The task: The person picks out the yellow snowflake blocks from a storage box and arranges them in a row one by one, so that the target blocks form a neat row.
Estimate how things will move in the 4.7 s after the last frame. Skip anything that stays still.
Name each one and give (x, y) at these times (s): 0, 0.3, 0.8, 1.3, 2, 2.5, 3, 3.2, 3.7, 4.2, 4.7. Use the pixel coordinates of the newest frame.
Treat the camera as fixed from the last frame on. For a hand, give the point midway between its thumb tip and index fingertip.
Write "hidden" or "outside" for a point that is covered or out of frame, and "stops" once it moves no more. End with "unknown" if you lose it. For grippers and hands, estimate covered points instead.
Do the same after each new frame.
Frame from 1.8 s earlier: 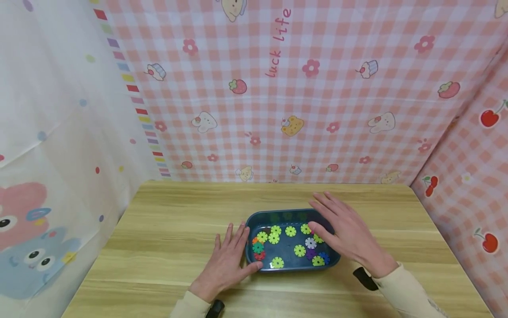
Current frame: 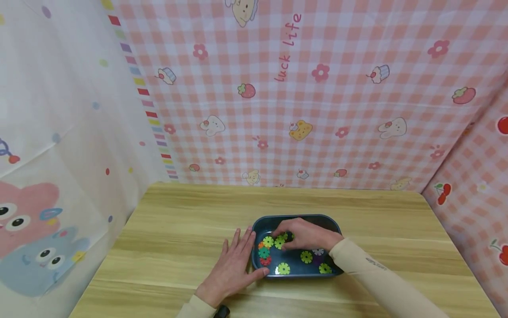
yellow snowflake block: (279, 243) (279, 243) (280, 244) (281, 241) (285, 237) (289, 241) (292, 254) (293, 261) (293, 277) (295, 288) (294, 300)
right hand: (274, 240) (274, 242) (275, 242) (276, 240) (280, 237) (285, 240) (287, 253) (287, 259) (288, 275) (289, 284) (288, 295)

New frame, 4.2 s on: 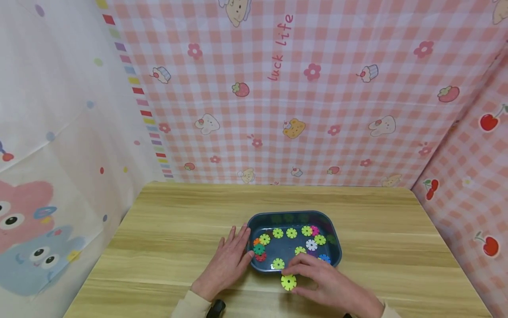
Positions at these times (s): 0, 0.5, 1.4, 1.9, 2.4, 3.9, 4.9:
yellow snowflake block: (289, 282) (288, 293) (285, 304) (285, 305) (282, 306) stops
right hand: (283, 278) (282, 289) (280, 298) (278, 300) (276, 300) (279, 287) (275, 233)

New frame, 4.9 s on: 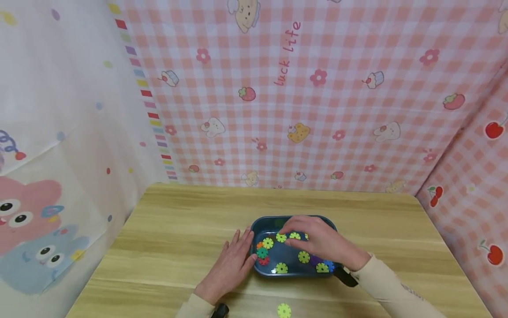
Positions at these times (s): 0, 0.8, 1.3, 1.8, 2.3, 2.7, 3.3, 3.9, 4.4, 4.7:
yellow snowflake block: (268, 243) (268, 243) (268, 244) (268, 245) (279, 235) (285, 235) (296, 250) (301, 262) (305, 272) (305, 279)
right hand: (279, 237) (265, 239) (264, 241) (264, 242) (273, 235) (280, 235) (290, 248) (294, 260) (298, 271) (300, 275)

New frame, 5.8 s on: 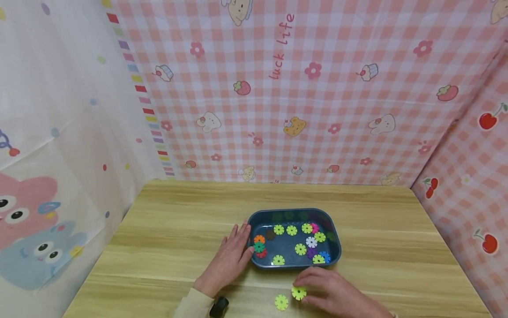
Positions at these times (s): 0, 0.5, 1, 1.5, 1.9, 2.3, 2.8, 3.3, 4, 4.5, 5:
right hand: (293, 287) (290, 293) (289, 295) (289, 295) (289, 295) (290, 285) (289, 241) (283, 223) (277, 221) (276, 224) (276, 228)

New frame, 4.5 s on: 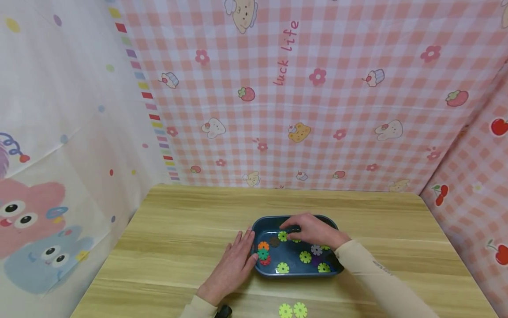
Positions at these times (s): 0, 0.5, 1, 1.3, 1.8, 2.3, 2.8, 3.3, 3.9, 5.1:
yellow snowflake block: (283, 236) (283, 236) (283, 240) (282, 242) (283, 244) (284, 244) (284, 244) (285, 241) (286, 235) (293, 231)
right hand: (281, 230) (280, 234) (278, 239) (278, 239) (279, 241) (279, 242) (280, 242) (280, 240) (281, 234) (287, 229)

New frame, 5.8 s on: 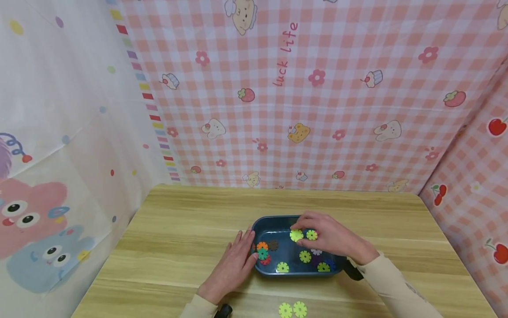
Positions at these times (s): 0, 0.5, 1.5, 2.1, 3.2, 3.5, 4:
yellow snowflake block: (296, 235) (299, 239) (304, 251) (308, 259) (313, 283) (314, 288) (316, 298)
right hand: (291, 233) (293, 238) (299, 249) (303, 258) (307, 280) (308, 286) (309, 293)

